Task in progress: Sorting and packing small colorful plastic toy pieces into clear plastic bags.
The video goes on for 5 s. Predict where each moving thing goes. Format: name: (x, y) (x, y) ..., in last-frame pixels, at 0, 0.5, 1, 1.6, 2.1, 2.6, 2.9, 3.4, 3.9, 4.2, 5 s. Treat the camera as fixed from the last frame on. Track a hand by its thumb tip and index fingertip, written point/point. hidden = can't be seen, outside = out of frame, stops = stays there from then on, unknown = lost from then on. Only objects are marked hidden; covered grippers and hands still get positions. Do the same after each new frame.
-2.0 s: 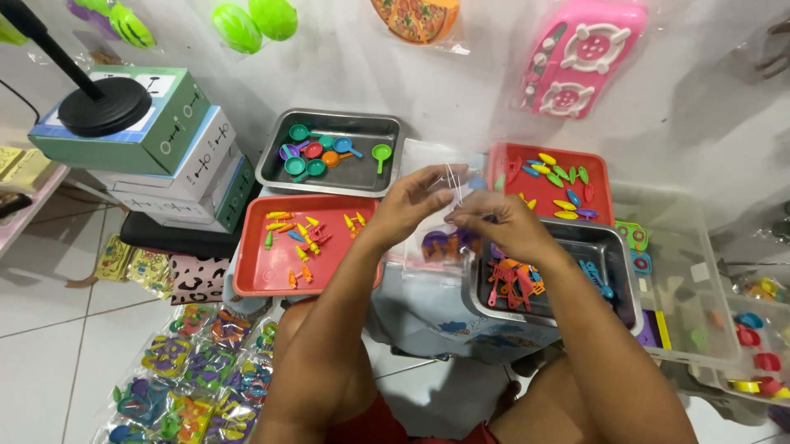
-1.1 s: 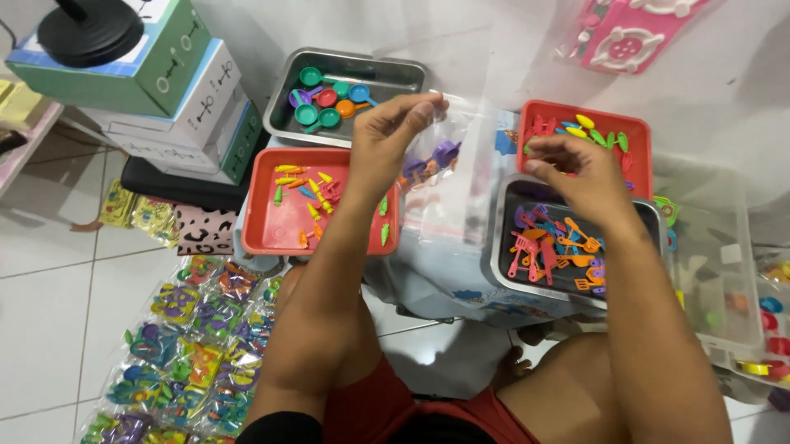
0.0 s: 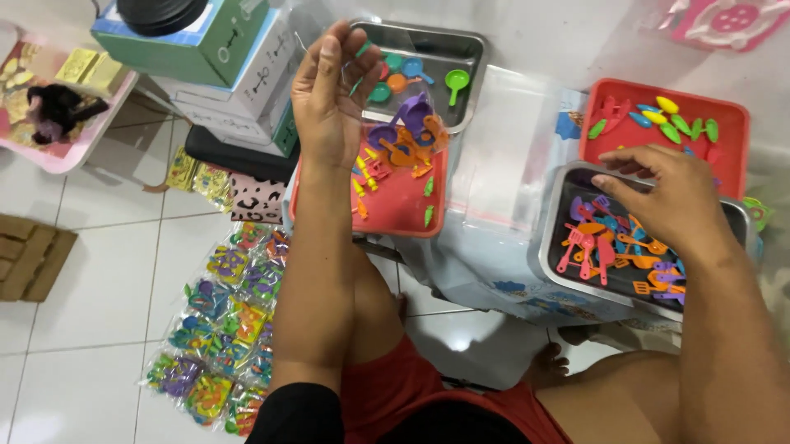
clear plastic bag with purple and orange toy utensils: (401, 121) (300, 108) (277, 124) (276, 123) (335, 110) (535, 137) (558, 139) (562, 154) (591, 152) (610, 163) (596, 160)
pink toy vegetable pair: (379, 166) (379, 166) (372, 168) (363, 170) (402, 146) (643, 135) (664, 149) (681, 149) (722, 126) (715, 95) (650, 113)
left hand: (326, 52)/(338, 30) (249, 66)/(252, 45) (238, 81)/(246, 63) (247, 76)/(255, 57) (310, 61)/(320, 41) (538, 69)/(553, 56) (585, 86)/(596, 78) (589, 100)/(599, 91) (607, 138)/(616, 124) (615, 153)/(626, 142) (618, 138)/(629, 127)
right hand: (601, 183)/(608, 160) (484, 198)/(485, 184) (371, 186)/(367, 173) (378, 182)/(361, 164) (421, 165)/(417, 158) (641, 145)/(639, 143) (664, 165)/(673, 146) (665, 158)/(675, 138) (713, 142)/(736, 118) (707, 105)/(733, 77) (656, 116)/(663, 89)

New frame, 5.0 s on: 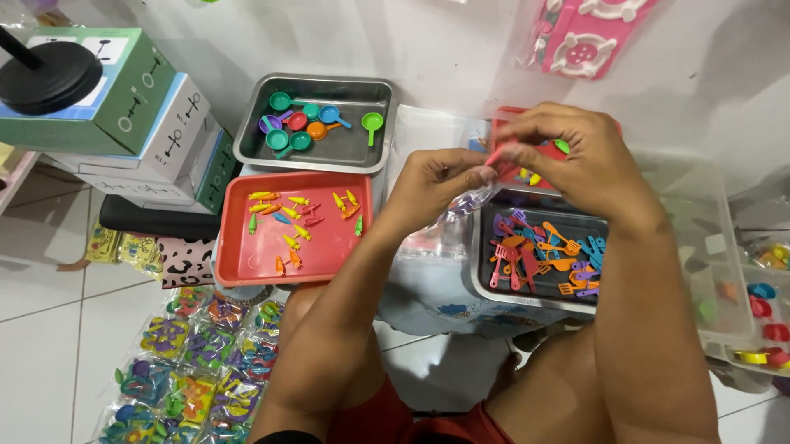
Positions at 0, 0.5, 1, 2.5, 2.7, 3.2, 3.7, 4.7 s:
clear plastic bag with purple and orange toy utensils: (472, 197) (463, 185) (484, 203) (486, 191) (485, 191) (474, 188) stops
pink toy vegetable pair: (500, 155) (491, 132) (519, 105) (488, 164) (488, 161) (479, 156) (484, 149) (479, 154)
left hand: (486, 176)/(494, 165) (473, 161)/(473, 136) (479, 206)/(488, 186) (483, 203)/(486, 182) (483, 199)/(485, 178) (477, 191)/(473, 172) (472, 174)/(476, 168) (464, 171)/(479, 158)
right hand: (506, 156)/(507, 134) (490, 149)/(495, 130) (534, 120)/(530, 110) (496, 161)/(498, 149) (501, 157)/(504, 146) (482, 178)/(490, 152) (484, 163)/(483, 157) (485, 165)/(490, 153)

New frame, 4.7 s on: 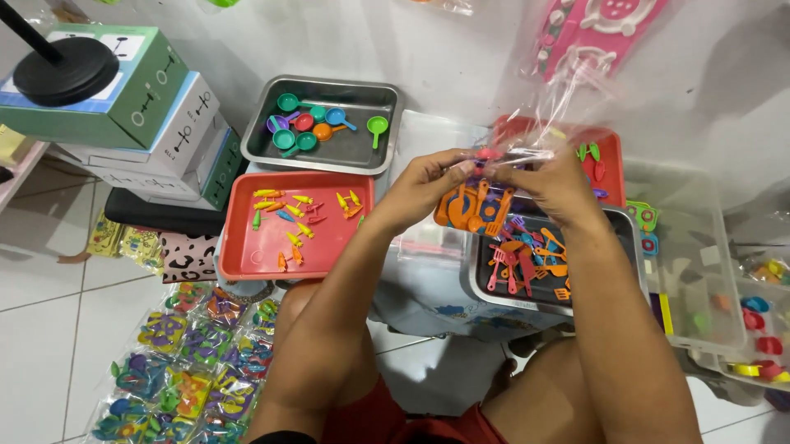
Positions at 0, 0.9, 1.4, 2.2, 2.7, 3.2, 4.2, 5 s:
clear plastic bag with purple and orange toy utensils: (481, 187) (480, 191) (483, 191) (476, 187) (473, 195) (452, 183) (441, 185) (440, 184)
pink toy vegetable pair: (485, 155) (469, 167) (470, 171) (471, 179) hidden hidden hidden hidden
left hand: (471, 172)/(485, 160) (479, 191)/(482, 162) (479, 186)/(484, 164) (469, 175)/(477, 169) (469, 165)/(481, 163) (451, 149)/(463, 149) (446, 149)/(458, 152) (444, 147)/(457, 149)
right hand: (491, 167)/(496, 155) (484, 167)/(490, 154) (484, 172)/(492, 155) (534, 150)/(529, 142) (502, 162)/(500, 148) (550, 178)/(548, 170) (557, 181)/(551, 174) (531, 169)/(531, 161)

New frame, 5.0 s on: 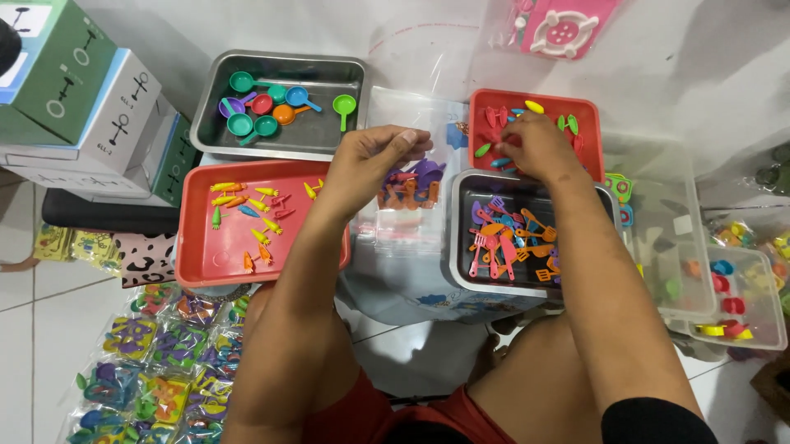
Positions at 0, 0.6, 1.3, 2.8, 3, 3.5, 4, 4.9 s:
clear plastic bag with purple and orange toy utensils: (412, 173) (414, 172) (427, 152) (451, 183) (448, 173) (435, 161) (434, 172) (467, 175)
pink toy vegetable pair: (494, 128) (513, 146) (542, 96) (492, 154) (480, 148) (459, 116) (458, 120) (489, 112)
left hand: (415, 132)/(428, 133) (415, 131)/(428, 132) (425, 148)/(429, 149) (448, 180)/(458, 164) (441, 159)/(451, 149) (428, 135)/(437, 120) (427, 136)/(440, 127) (461, 204)/(466, 165)
right hand: (503, 148)/(503, 140) (528, 145)/(522, 134) (540, 115)/(555, 93) (481, 160)/(477, 153) (487, 142)/(481, 121) (487, 112)/(490, 90) (487, 110)/(490, 92) (501, 112)/(506, 102)

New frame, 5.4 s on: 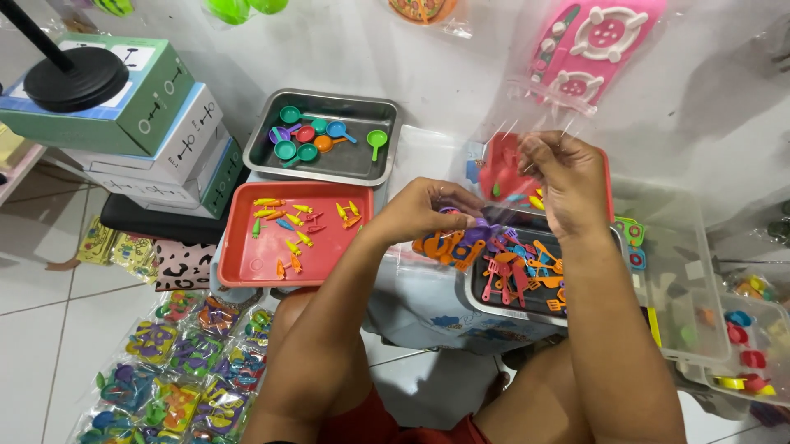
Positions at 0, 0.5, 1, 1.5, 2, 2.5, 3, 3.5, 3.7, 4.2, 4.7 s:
clear plastic bag with purple and orange toy utensils: (479, 222) (463, 212) (457, 195) (455, 193) (453, 190) (458, 200) (460, 195) (454, 195) (455, 200) stops
pink toy vegetable pair: (504, 166) (474, 189) (467, 166) (462, 160) (458, 157) (453, 164) (456, 157) (450, 151) (457, 158) (460, 172) (463, 170)
left hand: (471, 228)/(479, 209) (466, 217)/(467, 195) (453, 172)/(454, 169) (460, 179)/(452, 145) (452, 174)/(448, 157) (453, 176)/(457, 167) (455, 171)/(454, 151) (453, 169)/(458, 164) (456, 173)/(465, 167) (458, 194)/(455, 180) (466, 200)/(459, 170)
right hand: (531, 141)/(530, 142) (490, 178)/(492, 171) (483, 184)/(488, 167) (481, 181)/(483, 166) (475, 179)/(480, 169) (473, 180)/(477, 178) (474, 179)/(481, 174) (472, 178)/(474, 165) (472, 184)/(476, 175) (471, 185)/(475, 170) (484, 198)/(484, 174)

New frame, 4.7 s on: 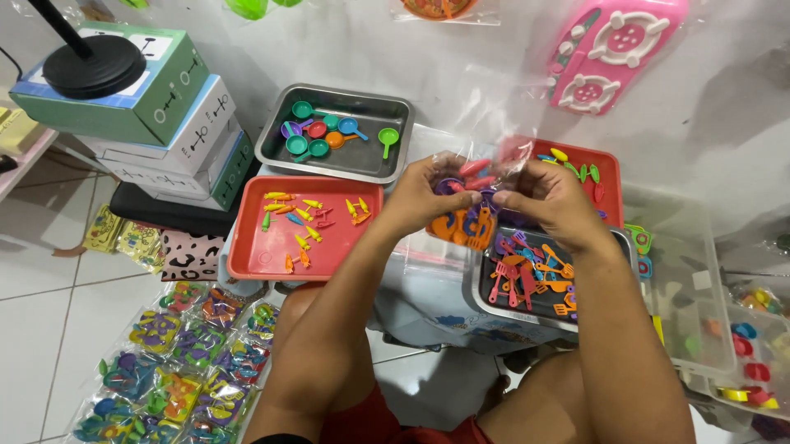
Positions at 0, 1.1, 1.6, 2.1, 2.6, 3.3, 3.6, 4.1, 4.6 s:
clear plastic bag with purple and orange toy utensils: (469, 205) (475, 193) (467, 201) (469, 200) (474, 195) (467, 180) (467, 183) (509, 181) (498, 160)
pink toy vegetable pair: (476, 173) (472, 172) (474, 175) (475, 177) (476, 179) (467, 169) (465, 173) (504, 153) (497, 128)
left hand: (478, 202)/(473, 173) (473, 185)/(474, 165) (472, 179)/(477, 161) (468, 192)/(469, 175) (454, 163)/(460, 158) (456, 154)/(450, 151) (462, 165)/(440, 149) (483, 213)/(487, 178) (482, 194)/(480, 174)
right hand: (497, 201)/(497, 177) (498, 190)/(499, 177) (478, 192)/(481, 181) (477, 200)/(478, 180) (503, 168)/(499, 162) (510, 160)/(516, 149) (512, 156)/(512, 155) (566, 139)/(564, 138) (501, 183)/(516, 163)

